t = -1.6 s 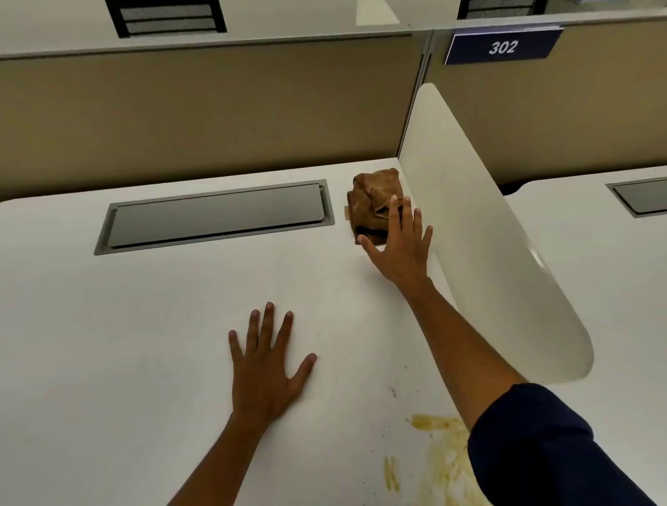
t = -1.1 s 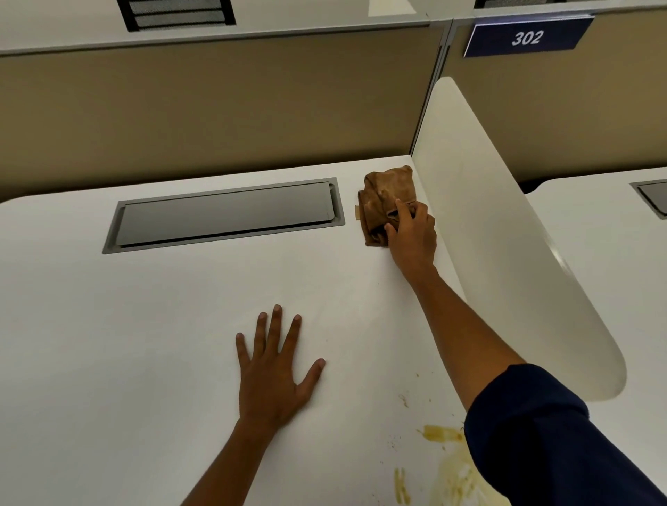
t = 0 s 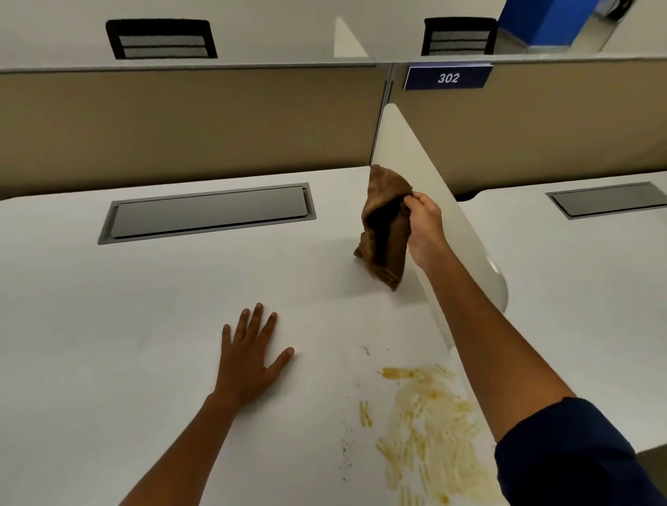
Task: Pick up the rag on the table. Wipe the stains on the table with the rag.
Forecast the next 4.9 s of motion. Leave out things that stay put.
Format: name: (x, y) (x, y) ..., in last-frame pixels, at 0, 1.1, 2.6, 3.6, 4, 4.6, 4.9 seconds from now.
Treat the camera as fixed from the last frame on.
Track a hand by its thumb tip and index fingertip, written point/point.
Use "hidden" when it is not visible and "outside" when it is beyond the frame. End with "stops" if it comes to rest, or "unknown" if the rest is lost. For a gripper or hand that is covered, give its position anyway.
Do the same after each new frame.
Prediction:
brown cloth rag: (384, 226) (357, 346) (364, 341) (360, 367) (350, 421) (357, 486) (358, 471)
left hand: (289, 348)/(271, 313) (279, 408)/(262, 357) (279, 406)/(264, 363) (270, 427)/(259, 381) (255, 466)/(247, 410) (261, 468)/(252, 414) (273, 434)/(262, 387)
right hand: (407, 195)/(399, 192) (376, 359)/(375, 340) (332, 329)/(358, 303) (333, 365)/(342, 336) (317, 423)/(327, 390) (316, 485)/(338, 439) (322, 462)/(344, 423)

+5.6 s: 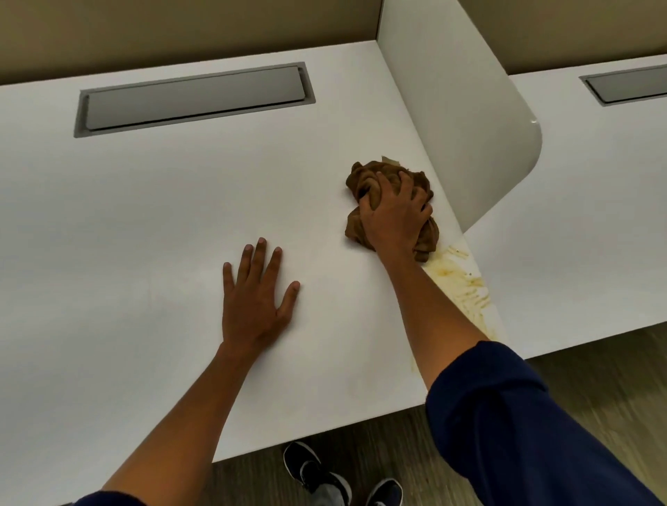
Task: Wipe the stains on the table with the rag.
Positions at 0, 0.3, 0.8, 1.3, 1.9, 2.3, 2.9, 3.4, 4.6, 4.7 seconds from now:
brown cloth rag: (392, 209) (390, 211) (370, 269) (362, 356) (370, 356) (382, 281) (363, 327) (378, 386) (455, 290) (449, 275)
left hand: (291, 283)/(274, 250) (291, 282)/(273, 249) (290, 283)/(274, 249) (292, 318)/(278, 278) (288, 336)/(263, 295) (289, 336)/(267, 298) (287, 334)/(267, 297) (288, 337)/(269, 298) (320, 303)/(297, 266) (320, 304)/(297, 266)
right hand: (369, 196)/(381, 181) (364, 202)/(378, 184) (340, 271)/(353, 247) (329, 366)/(341, 331) (340, 360)/(355, 330) (365, 265)/(377, 257) (335, 320)/(352, 304) (348, 390)/(360, 368) (435, 273)/(443, 265) (430, 259)/(438, 254)

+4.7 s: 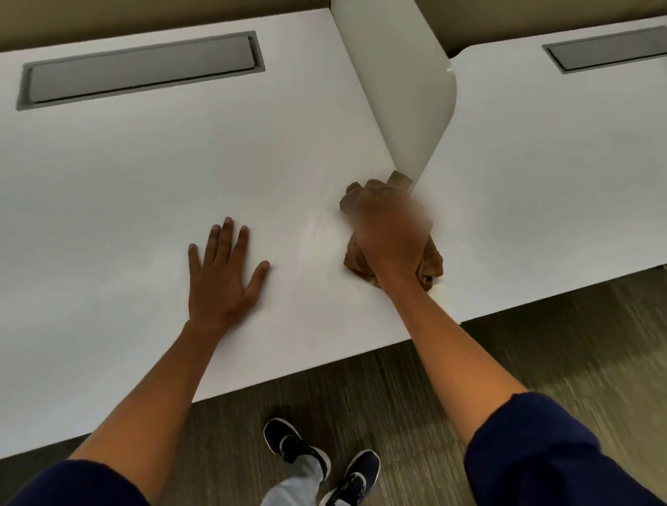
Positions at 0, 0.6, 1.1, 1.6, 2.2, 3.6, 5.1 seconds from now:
brown cloth rag: (391, 233) (363, 180) (311, 251) (335, 258) (367, 155) (337, 333) (343, 334)
left hand: (261, 263)/(240, 229) (261, 261)/(240, 227) (246, 261)/(237, 226) (243, 261)/(234, 228) (244, 260)/(234, 229) (234, 260)/(228, 228) (241, 263)/(236, 231)
right hand: (370, 217)/(381, 213) (342, 161)/(352, 166) (285, 238)/(295, 239) (311, 251)/(323, 236) (348, 137)/(362, 143) (317, 320)/(328, 306) (327, 326)/(342, 314)

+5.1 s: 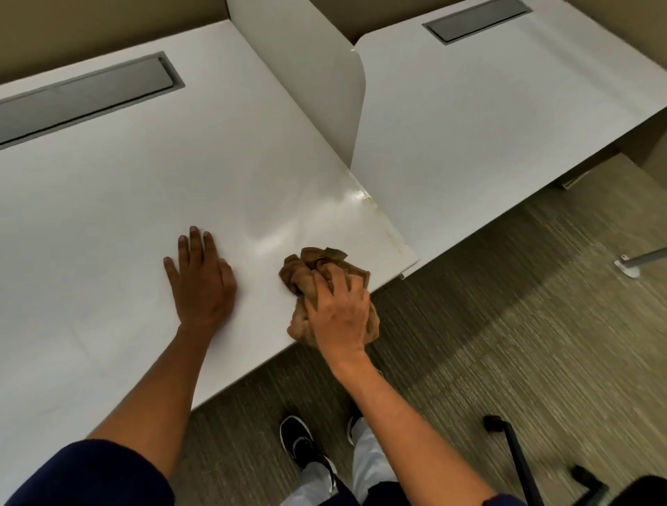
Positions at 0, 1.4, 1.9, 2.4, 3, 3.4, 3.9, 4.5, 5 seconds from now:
brown cloth rag: (328, 296) (391, 253) (359, 207) (323, 158) (300, 134) (318, 156) (363, 213) (377, 236) (336, 189)
left hand: (218, 263)/(203, 236) (230, 232)/(200, 213) (242, 219)/(205, 204) (240, 219)/(206, 204) (236, 218)/(205, 202) stops
right hand: (313, 294)/(322, 280) (373, 249)/(381, 236) (340, 195)/(345, 188) (308, 144)/(312, 146) (290, 116)/(292, 116) (307, 142)/(309, 143) (349, 206)/(352, 196) (358, 230)/(367, 214) (326, 171)/(330, 165)

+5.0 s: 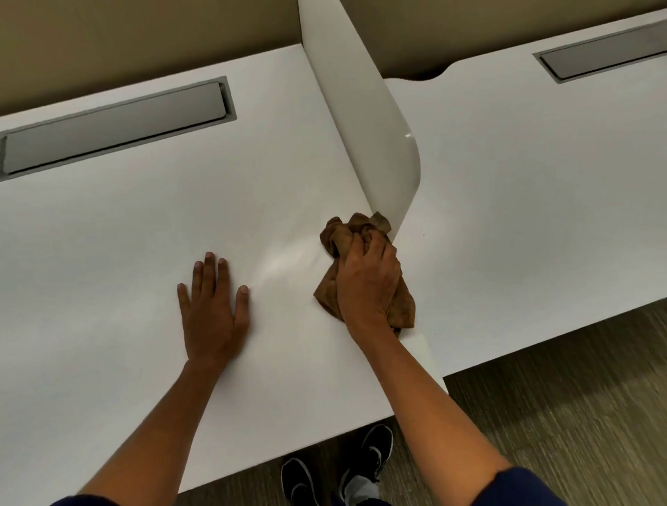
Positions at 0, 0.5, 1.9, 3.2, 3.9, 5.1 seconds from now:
brown cloth rag: (365, 273) (343, 205) (374, 292) (328, 262) (250, 375) (342, 357)
left hand: (240, 289)/(219, 262) (240, 289)/(219, 261) (241, 287)/(219, 261) (229, 304)/(224, 268) (194, 356)/(193, 308) (164, 394)/(162, 347)
right hand: (358, 250)/(365, 244) (342, 183)/(345, 174) (363, 274)/(384, 258) (305, 242)/(319, 239) (208, 366)/(224, 348) (332, 334)/(351, 327)

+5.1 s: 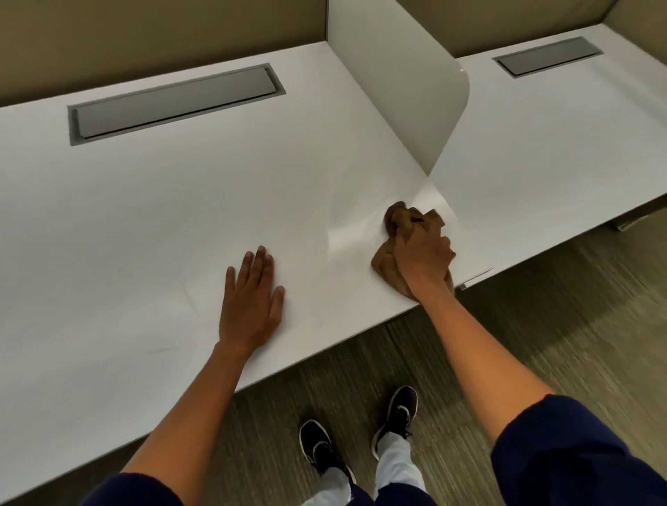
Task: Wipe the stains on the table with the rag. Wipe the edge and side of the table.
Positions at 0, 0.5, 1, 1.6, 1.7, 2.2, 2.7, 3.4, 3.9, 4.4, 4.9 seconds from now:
brown cloth rag: (413, 251) (330, 327) (347, 327) (455, 260) (473, 255) (548, 319) (446, 357) (396, 345) (399, 329) (429, 309) (457, 293)
left hand: (278, 289)/(266, 257) (273, 286)/(265, 257) (273, 284)/(264, 255) (279, 300)/(265, 271) (278, 303)/(263, 275) (312, 295)/(294, 267) (370, 268)/(348, 241) (391, 257)/(372, 230) (384, 256)/(368, 231) stops
right hand: (408, 228)/(415, 231) (301, 321)/(308, 305) (320, 324)/(332, 308) (445, 249)/(452, 244) (466, 243)/(472, 240) (565, 288)/(549, 292) (485, 337)/(446, 329) (436, 323)/(397, 314) (419, 310)/(418, 307) (452, 293)/(446, 296) (486, 278)/(478, 276)

